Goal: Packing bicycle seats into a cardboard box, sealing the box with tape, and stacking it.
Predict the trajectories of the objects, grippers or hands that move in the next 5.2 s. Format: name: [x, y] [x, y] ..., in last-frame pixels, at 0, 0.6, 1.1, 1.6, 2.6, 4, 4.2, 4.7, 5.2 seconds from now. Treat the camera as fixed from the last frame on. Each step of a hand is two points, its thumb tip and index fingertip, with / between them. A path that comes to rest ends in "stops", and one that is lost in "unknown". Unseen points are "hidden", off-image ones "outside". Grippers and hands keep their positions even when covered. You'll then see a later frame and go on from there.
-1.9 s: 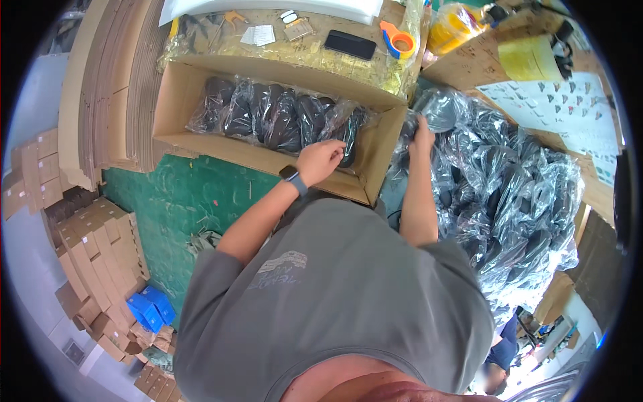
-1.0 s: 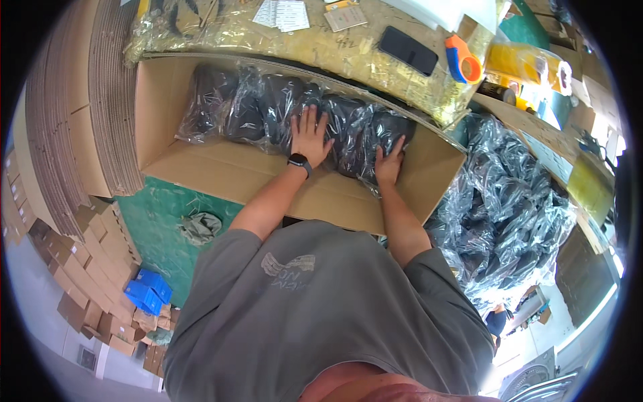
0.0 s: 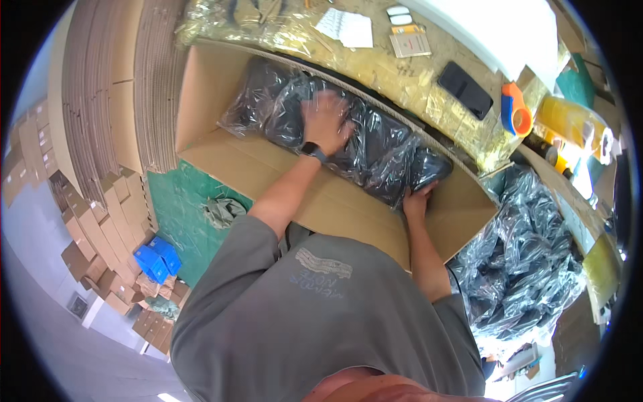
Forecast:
left hand: [351, 125]/[340, 97] [302, 121]/[280, 105] [295, 109]/[277, 97] [331, 154]/[323, 132] [386, 152]/[395, 136] [291, 214]/[296, 209] [267, 226]/[272, 221] [242, 261]/[247, 251] [248, 294]/[251, 287]
right hand: [408, 186]/[436, 180] [363, 143]/[381, 122] [314, 100]/[326, 85] [365, 141]/[393, 150] [340, 300]/[350, 303] [397, 292]/[412, 279] [398, 293]/[413, 280] [371, 311]/[380, 298] [349, 332]/[351, 320]

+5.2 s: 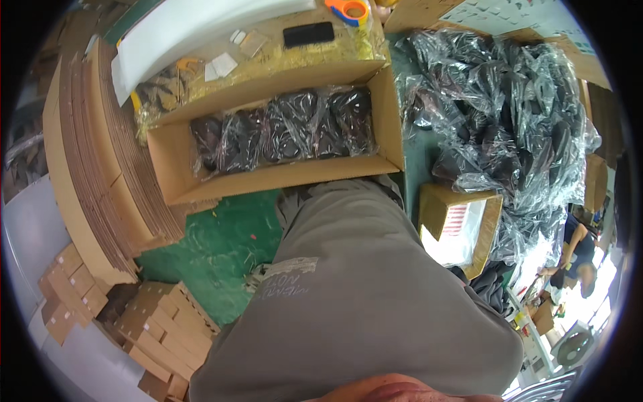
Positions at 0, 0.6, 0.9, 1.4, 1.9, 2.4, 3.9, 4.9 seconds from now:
white foam sheet: [201, 22] [201, 22] [201, 22] [201, 22] [213, 4] [265, 100] [289, 132] [289, 132]
plastic-wrapped black bicycle seat: [427, 106] [427, 106] [427, 106] [427, 106] [427, 106] [428, 105] [264, 145] [212, 137]
plastic-wrapped black bicycle seat: hidden hidden hidden hidden hidden hidden [511, 130] [234, 131]
left hand: [277, 301]/[279, 294] [284, 218]/[288, 216] [299, 195]/[296, 188] [238, 83]/[237, 73] [234, 10]/[233, 3] [266, 118]/[285, 112] [246, 162]/[237, 137] [212, 153]/[204, 138]
right hand: [411, 301]/[407, 289] [423, 291]/[418, 282] [410, 253]/[405, 243] [404, 164]/[406, 160] [506, 212]/[508, 207] [444, 125]/[455, 114] [498, 184]/[505, 160] [306, 126]/[303, 114]

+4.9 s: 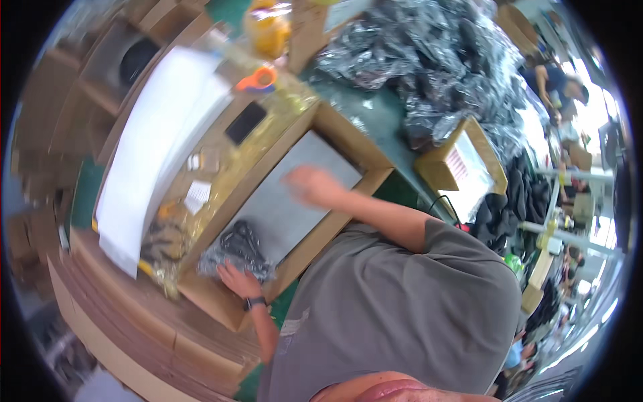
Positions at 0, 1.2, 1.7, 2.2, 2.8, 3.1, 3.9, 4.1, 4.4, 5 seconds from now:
plastic-wrapped black bicycle seat: [229, 259] [224, 272] stops
plastic-wrapped black bicycle seat: [244, 241] [327, 206] hidden hidden hidden hidden hidden hidden hidden hidden
plastic-wrapped black bicycle seat: hidden [323, 151] [270, 244] [252, 238] [248, 248] stops
plastic-wrapped black bicycle seat: hidden [483, 58] [369, 130] [278, 216] [267, 224] stops
plastic-wrapped black bicycle seat: hidden hidden hidden hidden [467, 56] [416, 91] [305, 191] [303, 200] [286, 199] [292, 198]
plastic-wrapped black bicycle seat: hidden hidden hidden hidden hidden [487, 17] [404, 102] [329, 155] [320, 166] [314, 170]
left hand: [241, 271]/[225, 264] [373, 185]/[367, 163] [258, 240]/[259, 235] [256, 233]/[245, 225] [438, 106]/[425, 86] [441, 123]/[422, 110] [294, 182]/[296, 178] [301, 179]/[300, 172] [303, 201]/[293, 190] [318, 176]/[289, 169]
right hand: [300, 196]/[290, 188] [495, 57]/[492, 58] [390, 165]/[378, 151] [308, 217]/[308, 216] [470, 81]/[476, 67] [481, 20]/[495, 17] [413, 137]/[397, 125] [349, 167]/[340, 162] [331, 182]/[333, 173] [395, 41]/[397, 26]

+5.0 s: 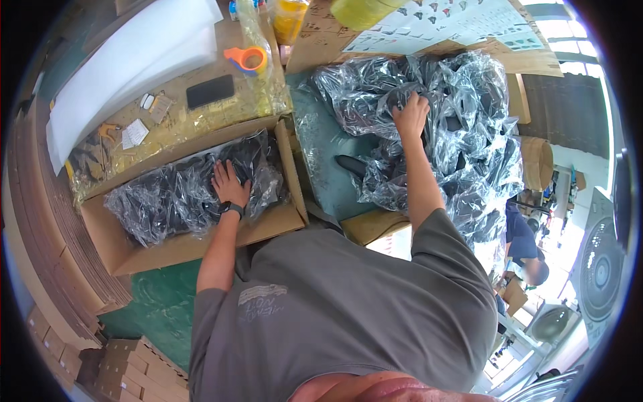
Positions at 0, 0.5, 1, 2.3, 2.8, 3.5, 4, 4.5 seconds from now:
plastic-wrapped black bicycle seat: [216, 183] [216, 183] [216, 183] [194, 190] [204, 187] stops
plastic-wrapped black bicycle seat: [251, 173] [253, 172] [250, 169] [234, 176] [250, 172] [248, 179] stops
plastic-wrapped black bicycle seat: [405, 103] [453, 113] [493, 169] [291, 177] [312, 183] [273, 175] [243, 175] [250, 177]
left hand: [248, 181]/[226, 160] [254, 182]/[231, 164] [269, 177]/[264, 155] [201, 187]/[198, 168] [255, 185]/[258, 169] [223, 196]/[213, 175] [189, 195]/[180, 178] [147, 206]/[126, 208]
right hand: [407, 108]/[420, 96] [442, 115]/[475, 130] [487, 208]/[482, 185] [292, 211]/[287, 215] [314, 216]/[319, 215] [276, 153]/[274, 148] [246, 174]/[243, 154] [256, 168]/[279, 148]

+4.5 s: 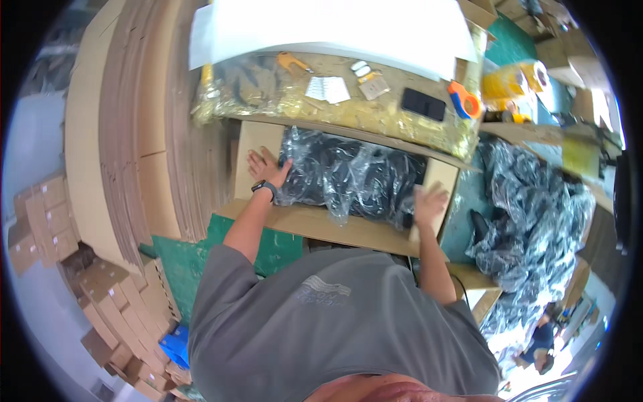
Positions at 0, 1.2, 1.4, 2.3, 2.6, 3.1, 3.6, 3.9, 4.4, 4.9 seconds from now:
long cardboard box: [344, 186] [357, 175] [348, 177] [338, 199] [331, 202] [340, 182] [309, 187] [309, 187] [325, 175] [329, 192]
orange and blue tape dispenser: [463, 102] [463, 102] [463, 102] [368, 160] [365, 159] [335, 240] [264, 228] [253, 195] [229, 171] [398, 229]
left hand: [291, 160]/[260, 147] [327, 183]/[314, 160] [323, 182]/[316, 163] [329, 206]/[341, 168] [329, 205]/[339, 165] [333, 182]/[343, 140] [246, 217]/[268, 211] [232, 185]/[241, 176] [231, 157]/[232, 162] [345, 174]/[334, 155]
right hand: [416, 187]/[440, 182] [392, 193]/[397, 184] [457, 120]/[460, 116] [366, 145]/[376, 143] [356, 140]/[366, 148] [333, 235]/[342, 231] [270, 254]/[267, 229] [264, 215]/[248, 196] [230, 183]/[231, 169] [402, 244]/[399, 227]

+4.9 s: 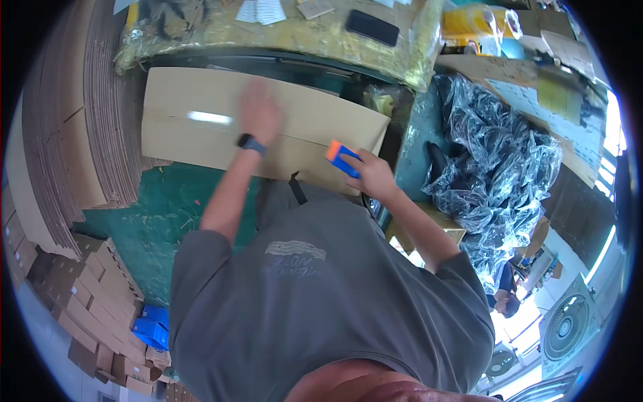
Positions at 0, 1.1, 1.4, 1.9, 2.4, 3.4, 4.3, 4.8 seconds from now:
long cardboard box: [263, 129] [255, 133] [256, 130] [258, 128] [259, 123] [289, 126] stops
orange and blue tape dispenser: [345, 159] [387, 167] [371, 149] [426, 48] stops
white label sticker: [269, 10] [269, 10] [269, 10] [269, 10] [273, 5] [413, 190] [354, 162] [328, 176]
yellow label backing paper: hidden hidden hidden hidden hidden [412, 189] [391, 140] [376, 102]
left hand: [278, 104]/[265, 84] [343, 140]/[336, 115] [346, 140]/[339, 116] [197, 108]/[172, 104] [184, 97]/[162, 89] [399, 188]/[403, 169] [345, 172]/[341, 170] [322, 187]/[321, 179]
right hand: [350, 176]/[345, 157] [389, 178]/[387, 166] [369, 156]/[373, 141] [356, 30]/[360, 22] [279, 15]/[282, 9] [412, 212]/[410, 212] [402, 144]/[402, 144] [370, 112]/[370, 108]

